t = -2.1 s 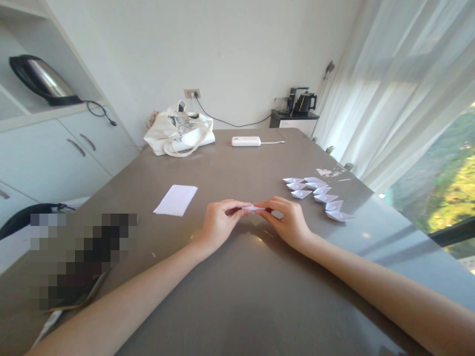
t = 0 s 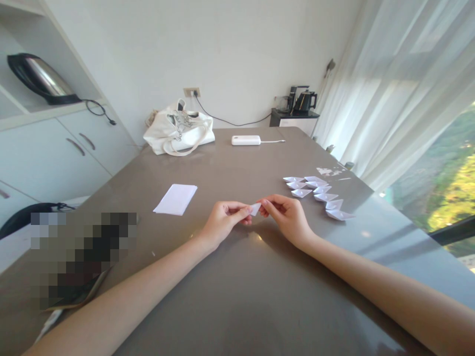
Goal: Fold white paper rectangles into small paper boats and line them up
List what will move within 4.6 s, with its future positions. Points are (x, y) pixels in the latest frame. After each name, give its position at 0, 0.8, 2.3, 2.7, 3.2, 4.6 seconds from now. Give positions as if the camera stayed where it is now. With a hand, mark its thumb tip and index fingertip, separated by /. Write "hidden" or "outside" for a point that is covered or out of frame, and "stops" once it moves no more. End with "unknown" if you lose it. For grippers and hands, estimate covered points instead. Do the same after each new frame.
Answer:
left hand: (255, 209)/(257, 213) (256, 210)/(258, 214) (254, 211)/(255, 218) (256, 212)/(251, 221) (251, 207)/(249, 218) (255, 213)/(254, 207)
right hand: (263, 202)/(258, 208) (261, 203)/(258, 210) (254, 211)/(256, 215) (255, 210)/(259, 221) (254, 212)/(255, 216) (255, 214)/(253, 210)

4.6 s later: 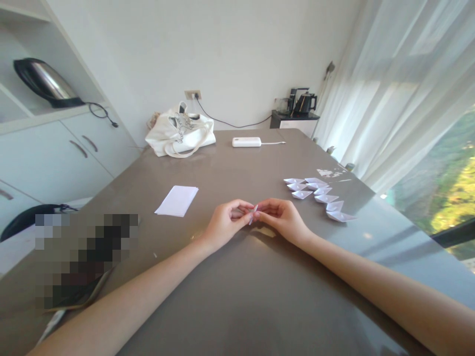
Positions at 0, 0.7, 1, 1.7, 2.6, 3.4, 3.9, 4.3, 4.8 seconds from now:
left hand: (255, 214)/(254, 208) (256, 217)/(258, 211) (257, 218)/(256, 209) (251, 209)/(253, 209) (259, 216)/(256, 218) (258, 216)/(257, 213) (255, 211)/(253, 213) (246, 200)/(244, 204) (257, 219)/(257, 213)
right hand: (256, 215)/(254, 212) (256, 217)/(254, 216) (254, 219)/(257, 215) (256, 212)/(252, 209) (256, 211)/(256, 216) (257, 210)/(256, 216) (256, 213)/(254, 216) (262, 204)/(265, 204) (262, 209)/(266, 211)

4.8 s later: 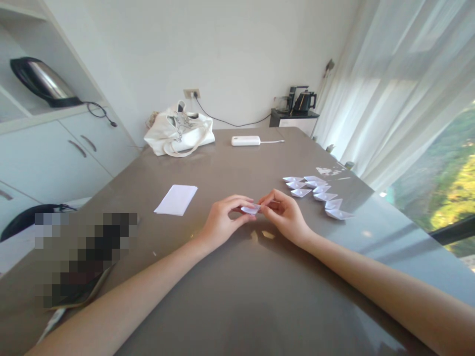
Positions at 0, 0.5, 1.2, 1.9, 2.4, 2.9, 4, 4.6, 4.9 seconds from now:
left hand: (256, 218)/(256, 211) (251, 208)/(245, 210) (254, 209)/(251, 204) (256, 210)/(252, 219) (254, 208)/(253, 217) (251, 203)/(255, 209) (256, 212)/(252, 212) stops
right hand: (261, 208)/(265, 209) (263, 202)/(271, 205) (256, 208)/(259, 219) (259, 204)/(259, 218) (266, 196)/(266, 213) (260, 203)/(257, 206) (257, 215)/(255, 214) (259, 212)/(256, 212) (260, 212)/(257, 213)

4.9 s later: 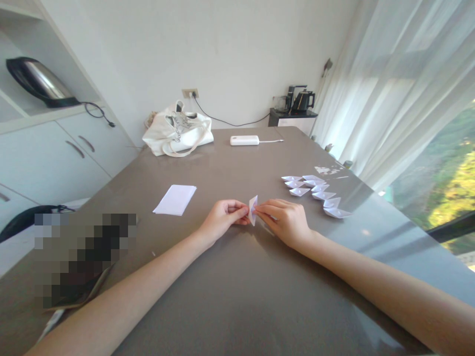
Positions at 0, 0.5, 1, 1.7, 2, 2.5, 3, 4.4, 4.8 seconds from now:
white folded paper boat: (253, 211) (252, 212) (252, 210) (253, 209) (254, 209) (251, 211) (251, 212) (250, 218) (250, 229)
left hand: (253, 208)/(252, 213) (253, 208)/(251, 215) (251, 207)/(249, 212) (254, 210)/(249, 208) (254, 211)/(251, 209) (253, 215)/(251, 204) (252, 213)/(250, 206) (256, 218)/(253, 219) (254, 228)/(248, 228)

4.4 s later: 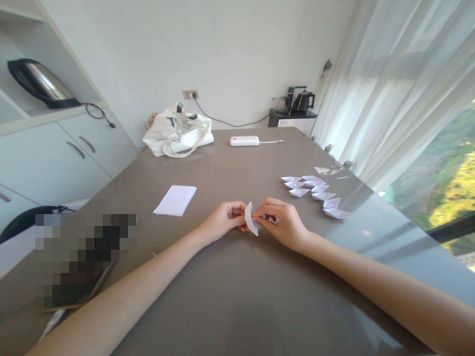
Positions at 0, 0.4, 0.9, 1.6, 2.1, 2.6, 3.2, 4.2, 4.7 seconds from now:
white folded paper boat: (250, 219) (250, 229) (255, 215) (250, 215) (249, 216) (248, 214) (247, 220) (252, 218) (249, 215)
left hand: (256, 219)/(253, 219) (254, 229)/(248, 228) (251, 208)/(255, 211) (251, 216)/(254, 208) (250, 215)/(248, 210) (250, 210)/(245, 211) (253, 215)/(248, 214) (254, 212)/(249, 209) (254, 217)/(252, 210)
right hand: (255, 217)/(254, 221) (253, 215)/(248, 214) (259, 203)/(258, 205) (255, 209)/(253, 207) (254, 211)/(252, 207) (254, 211)/(251, 209) (255, 208)/(255, 214) (255, 217)/(252, 217) (258, 207)/(254, 205)

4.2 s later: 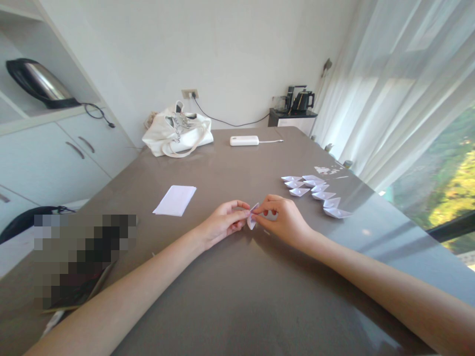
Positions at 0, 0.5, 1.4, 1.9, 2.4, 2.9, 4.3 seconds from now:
white folded paper boat: (252, 218) (249, 215) (264, 206) (305, 196) (304, 199) (304, 199) hidden
left hand: (254, 212)/(249, 209) (254, 217)/(252, 209) (248, 204)/(250, 210) (251, 208)/(252, 213) (252, 208)/(253, 214) (250, 209)/(252, 213) (183, 204)/(176, 198)
right hand: (255, 216)/(252, 216) (258, 207)/(254, 205) (270, 196)/(272, 202) (319, 191)/(319, 196) (317, 194)/(318, 198) (318, 191)/(317, 193) (297, 204)/(296, 204)

